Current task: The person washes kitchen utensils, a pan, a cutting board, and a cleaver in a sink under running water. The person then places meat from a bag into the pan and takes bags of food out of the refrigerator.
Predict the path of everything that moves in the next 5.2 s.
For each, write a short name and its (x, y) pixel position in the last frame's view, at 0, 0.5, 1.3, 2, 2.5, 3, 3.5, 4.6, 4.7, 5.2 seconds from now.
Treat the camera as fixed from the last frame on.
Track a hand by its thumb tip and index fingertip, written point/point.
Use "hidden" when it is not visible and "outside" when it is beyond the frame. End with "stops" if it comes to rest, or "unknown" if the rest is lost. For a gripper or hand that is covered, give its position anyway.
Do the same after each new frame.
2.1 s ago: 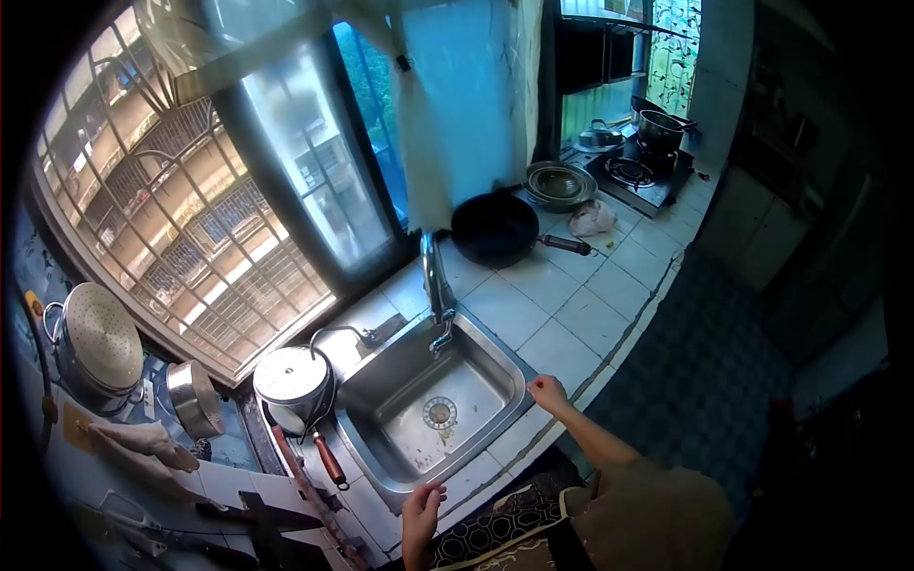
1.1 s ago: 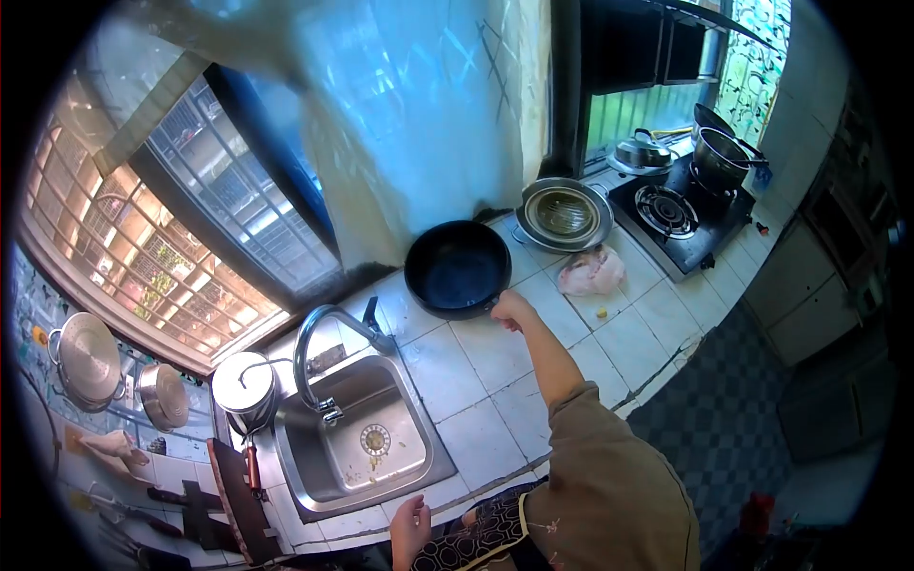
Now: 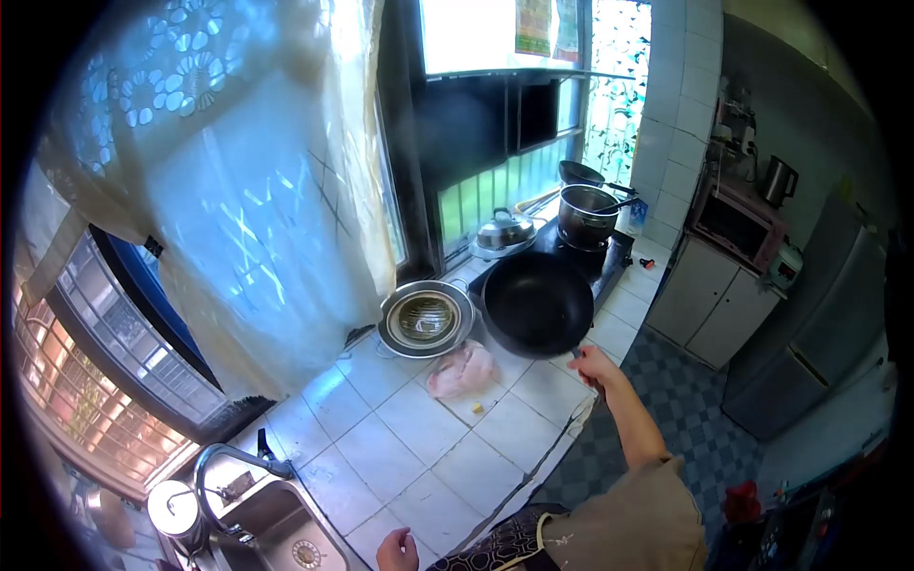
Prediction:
black wok with wooden handle: (537, 304) (536, 265) (536, 263) (536, 263) (536, 263) (537, 263) (539, 262) (340, 515) (320, 536) (283, 564)
left hand: (411, 536)/(407, 528) (456, 494)/(450, 489) (474, 519)/(464, 516) (484, 514)/(474, 510) (494, 505)/(484, 500) (489, 510)/(479, 507) (488, 513)/(478, 511) (438, 565)/(437, 554) outside outside
right hand: (567, 366)/(574, 365) (565, 292)/(572, 292) (468, 370)/(470, 345) (480, 362)/(489, 363) (500, 366)/(507, 361) (569, 272)/(579, 276) (565, 280)/(567, 285) (396, 524)/(404, 525) (368, 549)/(376, 550) outside

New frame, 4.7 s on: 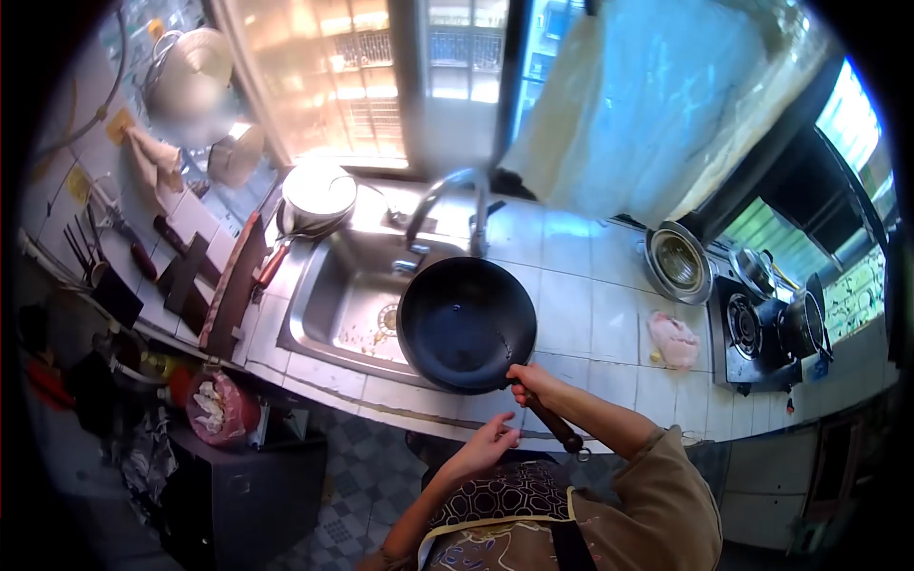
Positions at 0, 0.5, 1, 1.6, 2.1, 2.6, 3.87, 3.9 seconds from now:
black wok with wooden handle: (467, 324) (393, 313) (394, 303) (398, 306) (397, 303) (396, 308) stops
left hand: (518, 434)/(519, 420) (406, 390)/(408, 385) (390, 394)/(385, 385) (392, 403)/(385, 395) (391, 403)/(391, 392) (393, 405)/(388, 397) (399, 411)/(394, 404) (400, 410)/(394, 404)
right hand: (509, 373)/(515, 380) (395, 355)/(396, 362) (498, 219)/(494, 225) (447, 260)/(447, 260) (354, 330)/(356, 311) (364, 315)/(366, 292) (373, 328)/(359, 309) (376, 326)/(365, 305)

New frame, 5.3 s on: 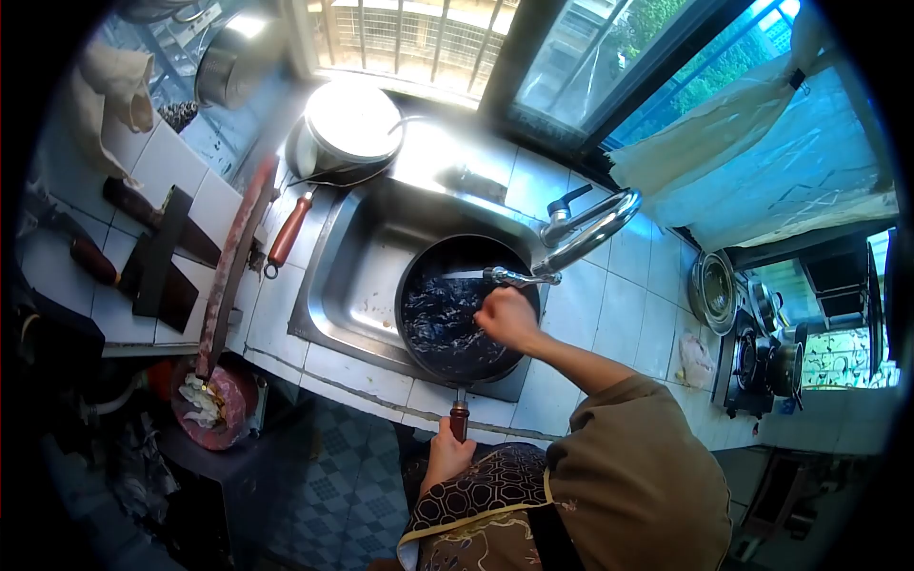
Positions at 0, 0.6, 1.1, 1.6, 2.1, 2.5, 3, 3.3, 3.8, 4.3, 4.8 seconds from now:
black wok with wooden handle: (467, 310) (462, 309) (464, 309) (434, 288) (414, 292) (414, 294) (453, 310) (463, 321) (467, 318) (468, 319) (492, 366)
faucet lever handle: (566, 200) (570, 204) hidden hidden hidden hidden hidden hidden (580, 199) (585, 199) (586, 208)
left hand: (470, 439)/(457, 427) (465, 440)/(453, 420) (469, 440)/(454, 427) (467, 427)/(445, 411) (460, 426)/(433, 410) (461, 428)/(433, 412) (480, 423)/(469, 415) (482, 434)/(468, 424) (487, 428)/(473, 418) (489, 430)/(474, 418) (484, 481)/(475, 466)
right hand: (486, 314)/(493, 314) (589, 186)/(592, 196) (394, 354)/(404, 348) (448, 305)/(441, 303) (461, 313)/(446, 311) (459, 319)/(442, 316) (405, 355)/(407, 346) (585, 249)/(575, 251) (591, 182)/(587, 184) (585, 193)/(588, 184) (608, 261)/(618, 244)

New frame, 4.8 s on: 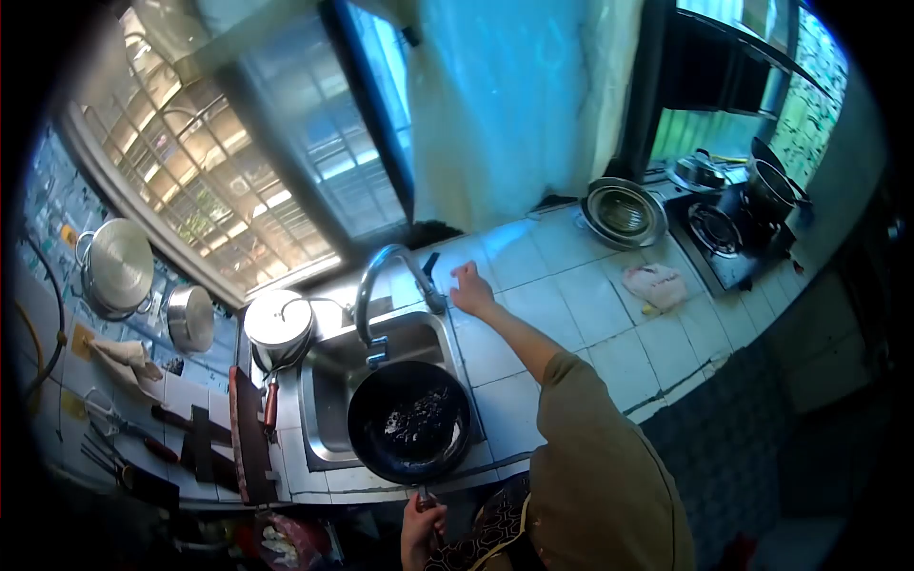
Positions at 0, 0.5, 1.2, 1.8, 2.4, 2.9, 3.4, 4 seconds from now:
black wok with wooden handle: (410, 421) (589, 407) (730, 240) (727, 211) stops
thin translucent plastic bag: (654, 285) (654, 285) (654, 285) (654, 285) (654, 285) (659, 282) (682, 307) (674, 313)
raw pink chicken meat: (654, 285) (654, 285) (654, 285) (654, 285) (654, 285) (657, 284) (683, 311) (677, 321)
left hand: (446, 508)/(433, 499) (595, 520)/(587, 506) (754, 299)/(748, 290) (754, 250)/(749, 244) (698, 314)/(689, 314) (673, 359)/(665, 358) (678, 322)/(667, 328) (676, 338)/(665, 335)
right hand: (456, 292)/(457, 274) (695, 389)/(693, 386) (777, 321)/(774, 319) (778, 312)/(775, 312) (715, 313)/(710, 306) (674, 276)/(672, 276) (702, 332)/(701, 326) (681, 303)/(682, 303)

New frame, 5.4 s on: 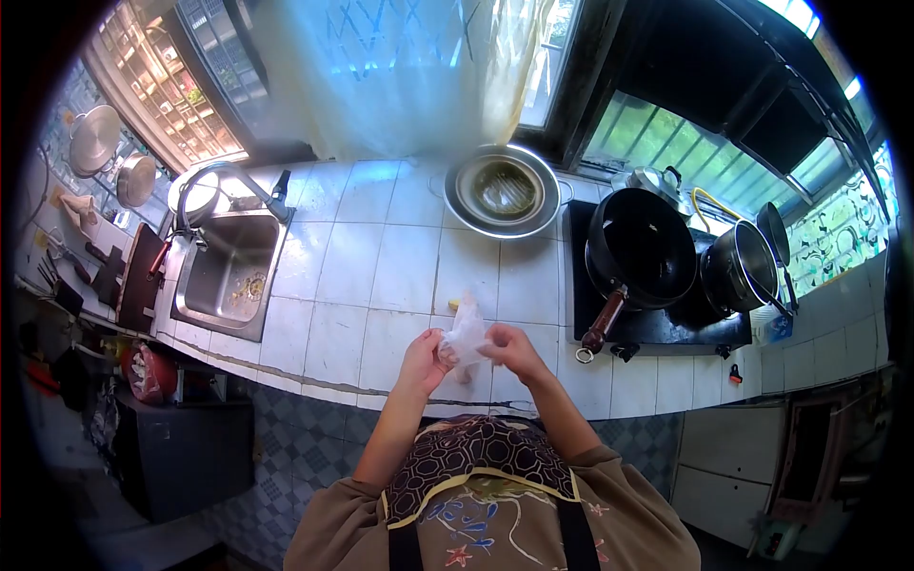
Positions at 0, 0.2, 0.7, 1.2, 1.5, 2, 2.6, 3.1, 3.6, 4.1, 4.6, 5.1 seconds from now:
thin translucent plastic bag: (466, 340) (476, 334) (480, 346) (457, 339) (451, 334) (447, 324) (462, 315) (612, 230) (676, 239) (664, 241) (693, 256) (693, 254)
raw pink chicken meat: (463, 353) (465, 350) (473, 358) (456, 349) (458, 342) (453, 323) (480, 291) (589, 203) (616, 212) (628, 235) (652, 256) (652, 256)
left hand: (438, 331)/(443, 332) (441, 331)/(444, 330) (468, 329)/(468, 323) (426, 364)/(424, 334) (432, 360)/(436, 337) (430, 359)/(458, 318) (422, 361)/(472, 311) (574, 252)/(599, 232) (639, 264)/(642, 228) (635, 259)/(636, 222) (646, 251)/(650, 221) (660, 235)/(663, 210)
right hand: (482, 347)/(488, 345) (518, 309)/(519, 315) (499, 342)/(504, 332) (487, 307)/(482, 311) (467, 298)/(457, 314) (502, 290)/(510, 281) (511, 327)/(507, 331) (546, 301)/(563, 274) (673, 250)/(669, 248) (639, 241)/(635, 243) (685, 262)/(675, 261) (682, 286)/(675, 285)

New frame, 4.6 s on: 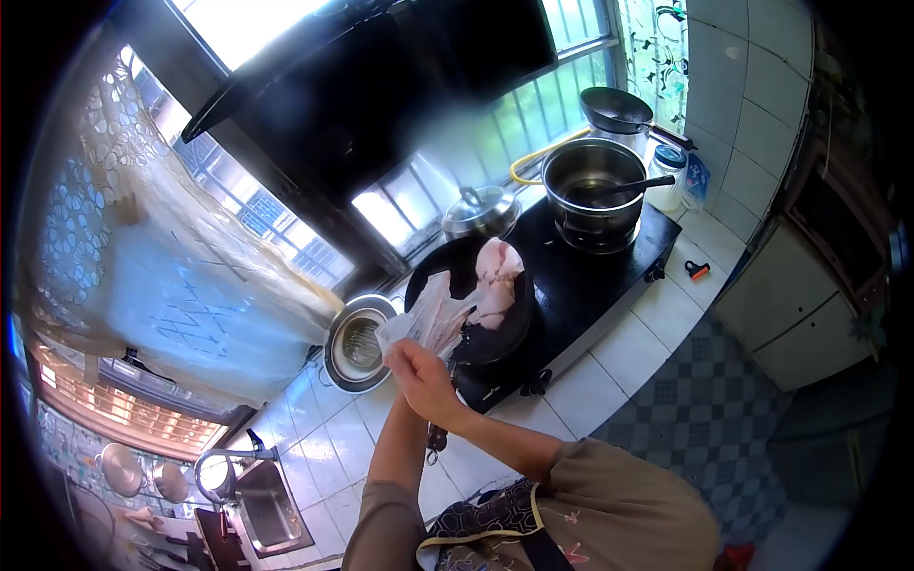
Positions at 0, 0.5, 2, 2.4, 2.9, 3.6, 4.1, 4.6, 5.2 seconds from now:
thin translucent plastic bag: (426, 323) (419, 324) (256, 553) (259, 555) (244, 517) (275, 506) (283, 517) (278, 503) (293, 507)
left hand: (434, 326)/(414, 303) (432, 303)/(418, 281) outside/(259, 570) outside outside/(260, 570) (275, 561)/(273, 560) (252, 539)/(249, 535) (253, 543)/(251, 540) (255, 547)/(253, 543)
right hand: (394, 356)/(392, 360) (410, 376)/(410, 377) (258, 536)/(256, 534) (248, 534)/(251, 534) (243, 518)/(246, 515) (272, 504)/(276, 503) (286, 525)/(282, 522) (278, 503)/(274, 498) (295, 510)/(292, 508)

